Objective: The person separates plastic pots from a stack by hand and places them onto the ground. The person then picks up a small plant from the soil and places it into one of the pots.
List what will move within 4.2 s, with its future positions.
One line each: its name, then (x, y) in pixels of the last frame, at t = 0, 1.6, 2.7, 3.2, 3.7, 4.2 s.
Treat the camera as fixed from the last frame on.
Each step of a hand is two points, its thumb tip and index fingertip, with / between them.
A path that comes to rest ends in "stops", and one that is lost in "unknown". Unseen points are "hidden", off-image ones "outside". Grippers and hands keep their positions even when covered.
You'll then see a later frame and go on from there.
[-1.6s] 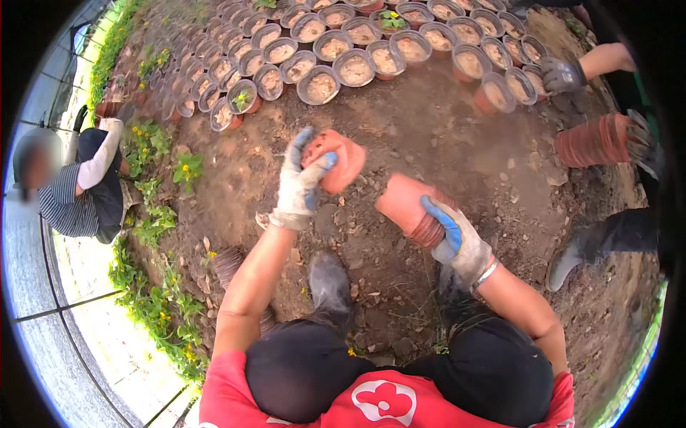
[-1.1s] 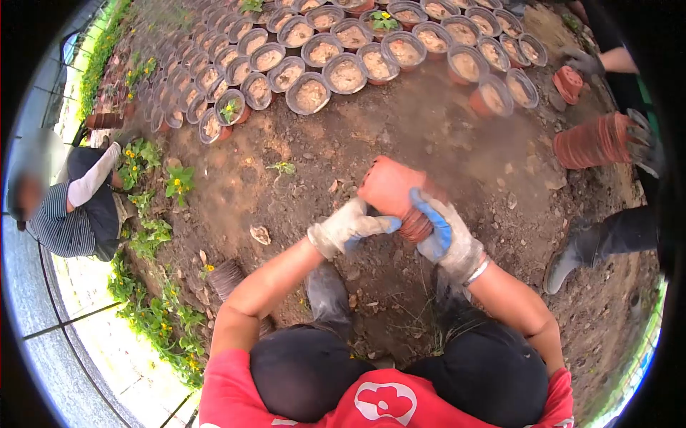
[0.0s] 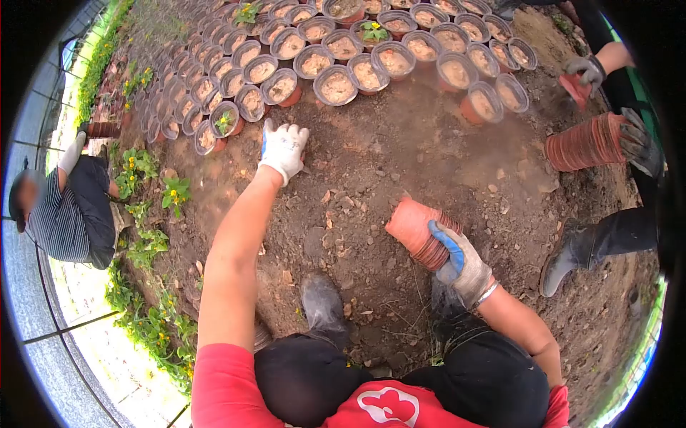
short stack of terracotta plastic pots: (423, 232) (440, 197) (426, 221) (418, 232) (409, 222) (449, 191)
terracotta plastic pot: (336, 87) (336, 87) (335, 154) (302, 175) (388, 196) hidden
left hand: (298, 150)/(304, 131) (355, 128)/(366, 99) (340, 164)/(352, 145) (311, 177)/(299, 143) (386, 206)/(372, 170) (392, 173)/(400, 131)
right hand: (431, 257)/(426, 231) (451, 222)/(449, 193) (440, 246)/(436, 219) (430, 250)/(428, 225) (426, 215)/(416, 203) (457, 214)/(454, 191)

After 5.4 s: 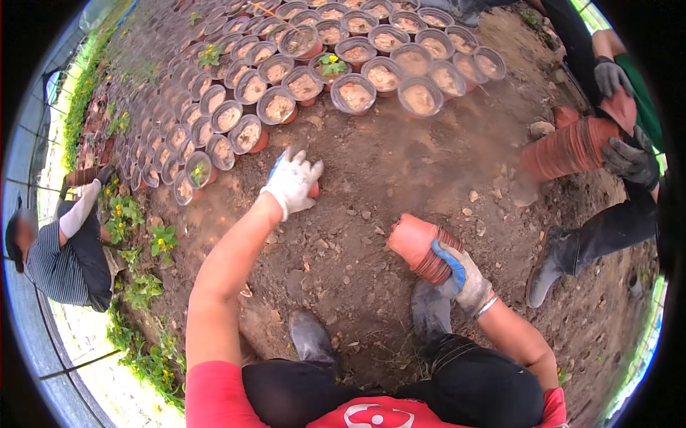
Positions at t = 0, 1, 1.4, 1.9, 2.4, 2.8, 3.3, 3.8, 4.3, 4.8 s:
short stack of terracotta plastic pots: (424, 248) (424, 247) (406, 259) (386, 251) (397, 251) (412, 211) (436, 218) (420, 233) (428, 234) (426, 238)
terracotta plastic pot: (304, 184) (287, 197) (284, 203) (314, 209) (369, 211) (395, 197) hidden hidden hidden hidden
terracotta plastic pot: (353, 95) (353, 95) (353, 95) (353, 95) (353, 95) (353, 95) (346, 101) (345, 188) (336, 180) (324, 175)
left hand: (311, 198)/(316, 162) (301, 204)/(289, 173) (290, 214)/(278, 188) (311, 212)/(296, 186) (374, 230)/(374, 202) (405, 220)/(416, 214) (349, 128)/(363, 112) (356, 189)/(363, 180) (349, 194)/(344, 163) (326, 181)/(316, 149)
right hand: (436, 273)/(430, 246) (435, 271)/(429, 246) (418, 280)/(412, 257) (408, 263)/(396, 243) (421, 256)/(406, 234) (421, 235)/(414, 217) (451, 251)/(449, 218) (436, 262)/(430, 233) (442, 252)/(436, 227) (436, 260)/(433, 234)

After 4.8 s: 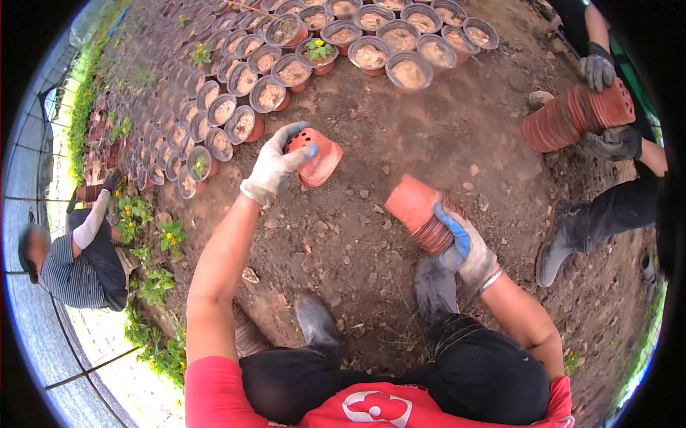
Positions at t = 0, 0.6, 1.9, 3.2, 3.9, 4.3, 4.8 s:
short stack of terracotta plastic pots: (423, 214) (416, 192) (415, 200) (456, 180) (472, 191) (467, 210) (483, 216)
terracotta plastic pot: (314, 156) (371, 147) (369, 153) hidden hidden hidden hidden
terracotta plastic pot: (408, 73) (408, 73) (408, 73) (408, 73) (378, 145) (373, 149) (410, 199)
left hand: (316, 161)/(306, 132) (366, 137)/(376, 124) (372, 167)/(352, 125) (388, 195)/(389, 145) (372, 147)/(383, 129) (373, 170)/(386, 128) (419, 221)/(410, 178)
right hand: (435, 236)/(431, 210) (430, 221)/(425, 190) (425, 241)/(427, 199) (460, 196)/(458, 174) (478, 212)/(476, 195) (471, 226)/(469, 208) (489, 236)/(488, 219)

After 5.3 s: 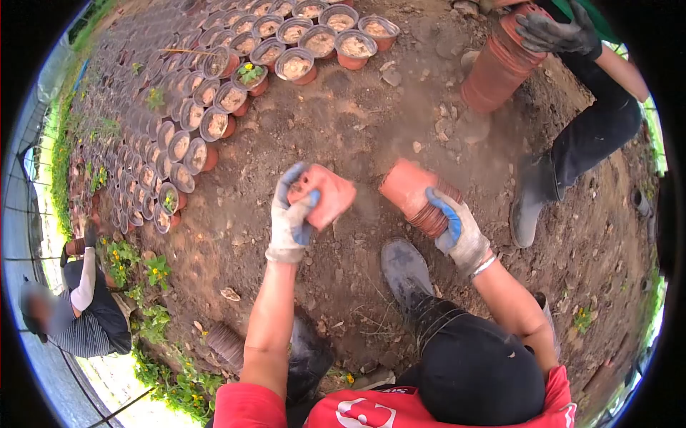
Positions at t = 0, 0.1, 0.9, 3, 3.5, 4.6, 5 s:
short stack of terracotta plastic pots: (419, 198) (416, 195) (395, 145) (374, 217) (339, 196) (373, 217) (367, 225)
terracotta plastic pot: (322, 196) (323, 193) (375, 133) hidden hidden hidden hidden
terracotta plastic pot: (296, 66) (296, 66) (296, 66) (340, 192) hidden hidden hidden
terracotta plastic pot: (164, 217) (164, 217) (164, 217) (164, 217) (164, 217) (197, 258) (195, 277)
left hand: (325, 200)/(313, 169) (326, 191)/(302, 162) (370, 173)/(374, 141) (324, 207)/(337, 187) (228, 214)/(214, 205) (209, 260)/(207, 240) (198, 271)/(181, 265)
right hand: (436, 219)/(430, 194) (429, 215)/(423, 190) (410, 148)/(404, 136) (383, 219)/(373, 201) (364, 208)/(353, 189) (398, 239)/(389, 210) (391, 237)/(379, 219)

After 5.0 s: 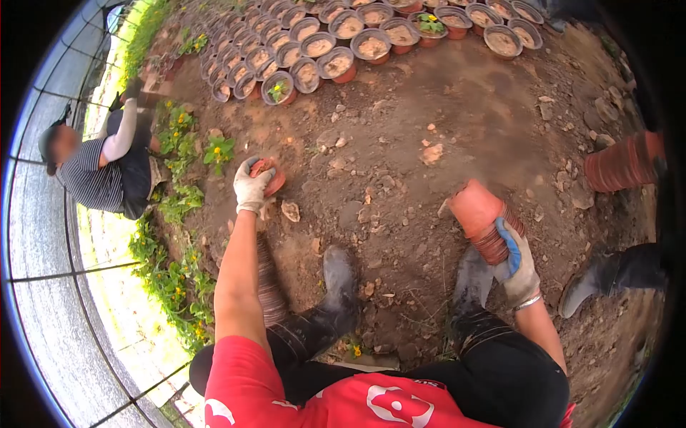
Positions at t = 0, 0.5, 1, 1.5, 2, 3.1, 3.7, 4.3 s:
short stack of terracotta plastic pots: (485, 220) (458, 209) (445, 203) (432, 174) (473, 179) (467, 221) (457, 220) (470, 221)
terracotta plastic pot: (267, 177) (290, 155) (401, 161) (411, 148) hidden hidden hidden hidden
terracotta plastic pot with seedling: (280, 90) (280, 90) (280, 90) (280, 90) (286, 107) (284, 176) (276, 189) (279, 157)
left hand: (274, 172)/(257, 157) (287, 150)/(268, 140) (384, 150)/(389, 137) (400, 170)/(393, 147) (281, 108)/(270, 88) (294, 186)/(282, 157) (284, 183)/(270, 173) (292, 190)/(283, 163)
right hand: (498, 243)/(498, 222) (473, 228)/(471, 204) (467, 199)/(456, 188) (450, 174)/(439, 162) (486, 211)/(488, 182) (474, 245)/(479, 221) (461, 251)/(469, 220) (486, 245)/(487, 224)

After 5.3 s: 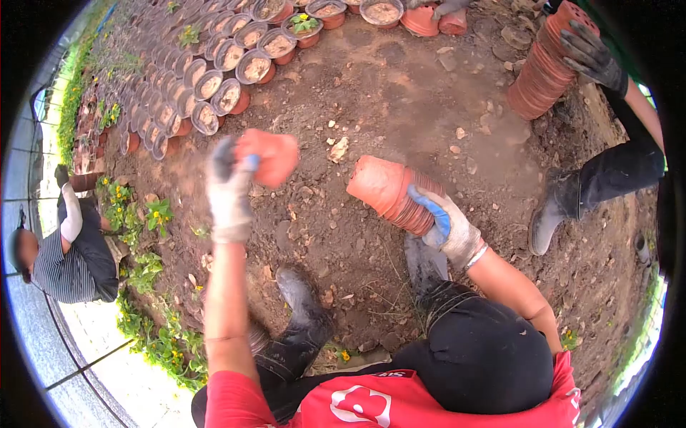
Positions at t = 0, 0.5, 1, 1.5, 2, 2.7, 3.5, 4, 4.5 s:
short stack of terracotta plastic pots: (396, 195) (417, 186) (528, 234) (541, 296) (524, 302) (523, 309) (528, 318) stops
terracotta plastic pot with seedling: (267, 157) (443, 170) hidden hidden hidden hidden hidden hidden hidden
left hand: (252, 157)/(231, 138) (400, 184)/(410, 172) (469, 238)/(472, 223) (449, 258)/(452, 242) (455, 260)/(458, 243) (521, 305)/(528, 289) (500, 231)/(503, 217) (190, 236)/(191, 222) (245, 338)/(253, 340)
right hand: (411, 219)/(407, 192) (448, 201)/(435, 175) (534, 255)/(532, 242) (538, 309)/(540, 300) (515, 316)/(518, 301) (541, 348)/(519, 338) (525, 319)/(512, 309) (521, 286)/(521, 279) (516, 305)/(508, 303)

